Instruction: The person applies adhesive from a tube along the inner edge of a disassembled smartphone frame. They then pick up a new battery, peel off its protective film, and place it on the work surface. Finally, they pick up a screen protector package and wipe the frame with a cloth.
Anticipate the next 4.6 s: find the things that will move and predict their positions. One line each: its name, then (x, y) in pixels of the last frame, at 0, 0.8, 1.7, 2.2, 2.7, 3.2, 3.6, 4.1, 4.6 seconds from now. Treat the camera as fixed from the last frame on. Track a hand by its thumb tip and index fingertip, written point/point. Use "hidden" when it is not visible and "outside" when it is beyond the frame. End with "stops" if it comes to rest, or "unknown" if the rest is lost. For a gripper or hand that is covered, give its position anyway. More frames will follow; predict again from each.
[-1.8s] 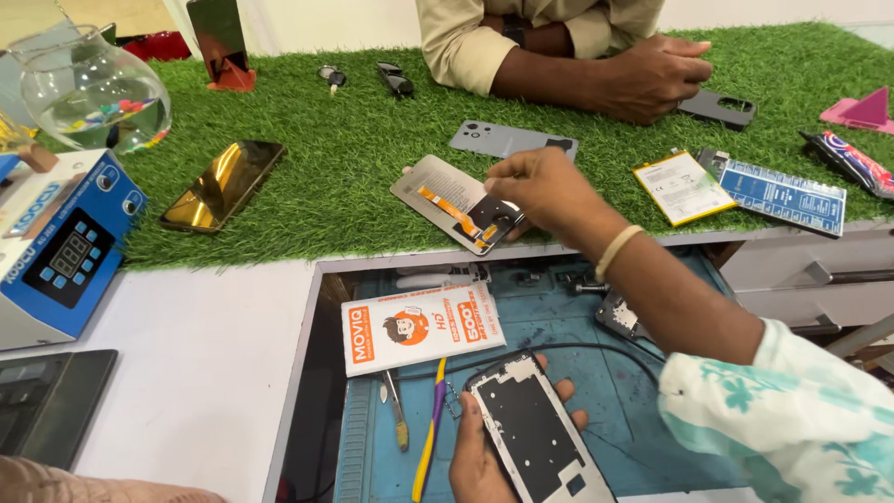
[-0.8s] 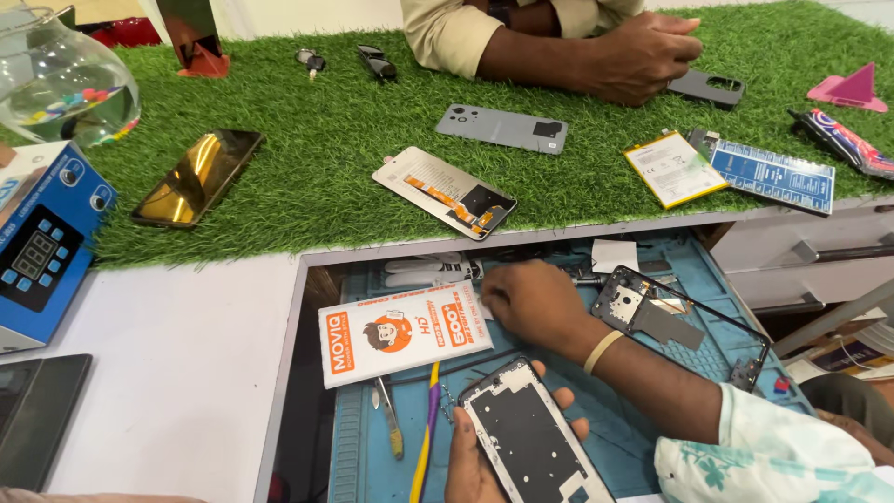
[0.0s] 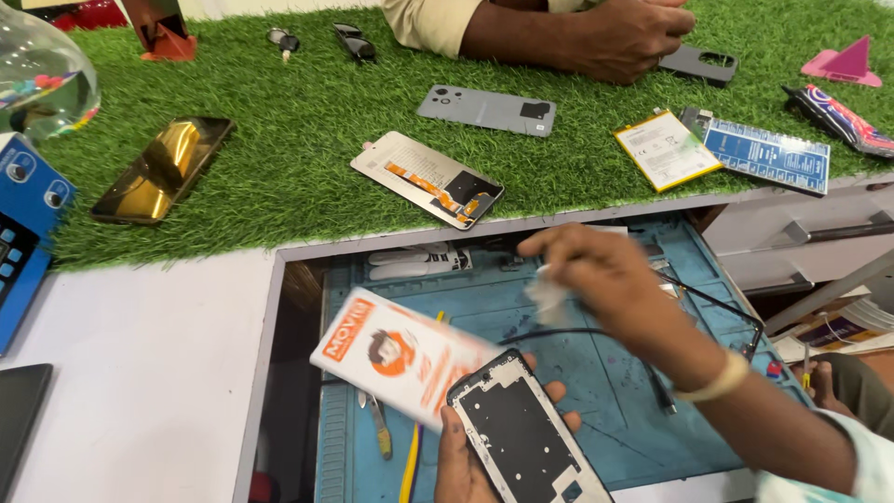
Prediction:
black and silver smartphone frame: (522, 436) (521, 430) (538, 435) (530, 430) (523, 430) (515, 431) (487, 419) (486, 395) (511, 393)
replacement phone display with MOVIQ film: (426, 179) (426, 179) (426, 179) (426, 179) (415, 174) (427, 173) (514, 149) (647, 261) (639, 315)
crumpled white cloth: (550, 296) (520, 363) (564, 371) (602, 383) stops
left hand: (437, 408)/(502, 362) (459, 418)/(491, 364) (435, 426)/(517, 357) (414, 414)/(532, 353) (411, 417)/(534, 351) (401, 421)/(522, 359) (371, 414)/(489, 345) (381, 381)/(452, 310) (435, 408)/(391, 304)
right hand: (558, 268)/(557, 277) (534, 391)/(527, 362) (581, 373)/(577, 350) (609, 330)/(615, 289) (422, 196)/(442, 143) (426, 206)/(445, 140) (534, 142)/(508, 133) (697, 309)/(620, 240) (693, 371)/(645, 298)

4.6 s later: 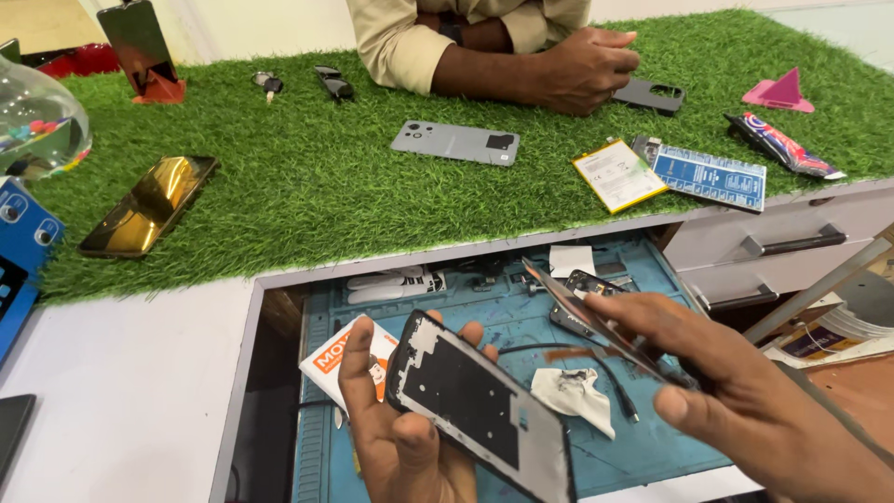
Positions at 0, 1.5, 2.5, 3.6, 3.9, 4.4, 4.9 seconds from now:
black and silver smartphone frame: (482, 408) (504, 434) (532, 480) (541, 480) hidden hidden hidden
replacement phone display with MOVIQ film: (601, 328) (586, 419) (561, 435) (560, 435) (549, 435) (545, 428) (543, 422)
left hand: (403, 424)/(369, 327) (452, 470)/(372, 331) (498, 490)/(420, 319) (505, 484)/(429, 322) (499, 484)/(417, 324) (476, 459)/(414, 322) (463, 451)/(449, 324)
right hand: (652, 380)/(611, 313) outside/(608, 349) outside/(565, 391) outside/(560, 405) outside/(550, 405) outside/(538, 401) outside/(537, 402)

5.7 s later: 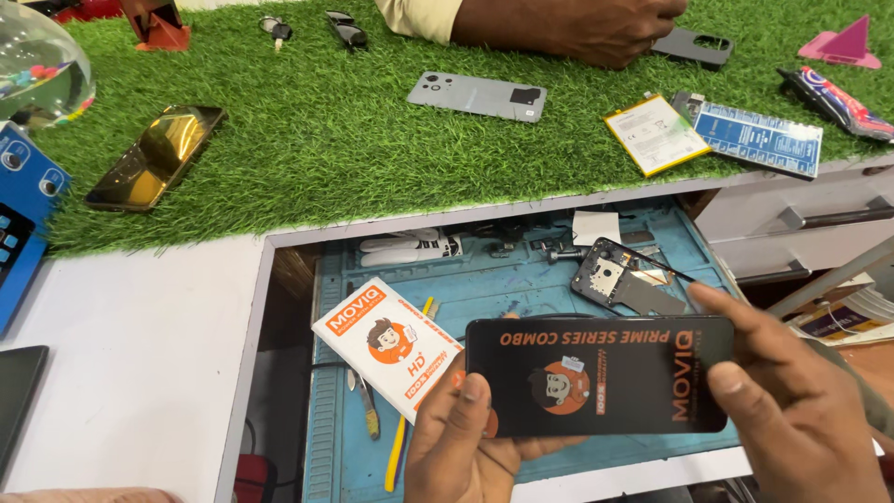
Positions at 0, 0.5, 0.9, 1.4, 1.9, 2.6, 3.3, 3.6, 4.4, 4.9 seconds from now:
replacement phone display with MOVIQ film: (598, 376) (583, 392) (580, 390) (595, 390) (600, 387) (588, 404) (596, 412) (594, 413) (591, 413) (596, 377)
left hand: (473, 379)/(505, 331) (446, 359)/(491, 338) (449, 364)/(502, 342) (477, 372)/(514, 347) (530, 398)/(522, 354) (560, 399)/(559, 370) (547, 390)/(569, 378) (539, 388)/(565, 377) (494, 379)/(517, 362) (541, 393)/(485, 306)
right hand: (700, 369)/(695, 292) (690, 374)/(669, 326) (690, 359)/(666, 328) (702, 358)/(676, 325) (706, 359)/(691, 331) (605, 399)/(614, 361) (613, 409)/(620, 381) (617, 405)/(625, 370) (679, 405)/(678, 385) (694, 357)/(667, 351)

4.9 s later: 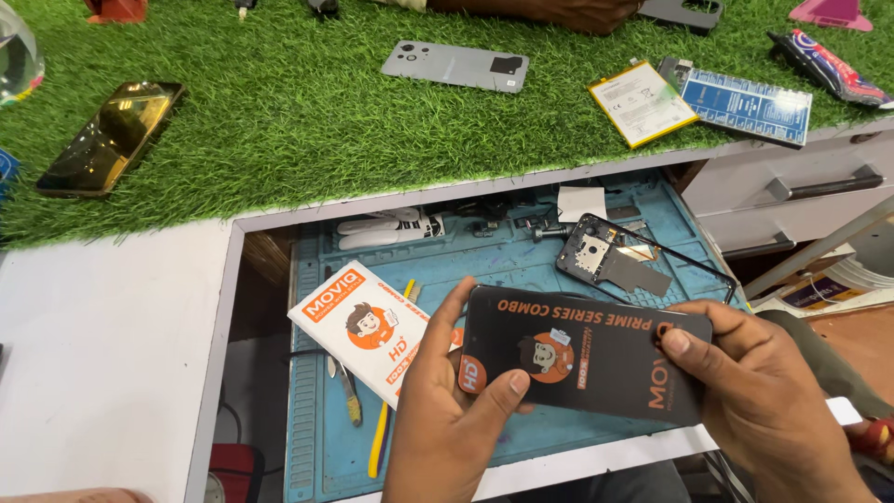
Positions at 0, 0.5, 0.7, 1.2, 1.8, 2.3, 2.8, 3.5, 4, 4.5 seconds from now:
replacement phone display with MOVIQ film: (583, 355) (579, 346) (578, 348) (638, 320) (770, 288) (774, 296) (770, 296) (759, 290) (779, 289) (656, 302)
white and orange MOVIQ package: (374, 335) (374, 335) (374, 335) (374, 335) (374, 335) (374, 335) (374, 335) (389, 332) (454, 297) (537, 373)
crumpled white cloth: (565, 331) (565, 331) (565, 331) (565, 331) (565, 331) (593, 355) (404, 192) (305, 144) stops
left hand: (527, 373)/(470, 287) (520, 368)/(456, 277) (519, 368)/(453, 276) (456, 358)/(426, 279) (477, 390)/(476, 373) (546, 344)/(550, 327) (372, 209)/(361, 189) (333, 357)/(363, 294) (442, 329)/(444, 309) (500, 368)/(475, 314)
right hand: (680, 332)/(653, 327) (650, 382)/(648, 303) (650, 383)/(648, 303) (717, 366)/(725, 291) (836, 344)/(824, 328) (836, 350)/(800, 347) (828, 351)/(810, 342) (824, 345)/(793, 337) (853, 347)/(824, 334) (739, 315)/(728, 261)

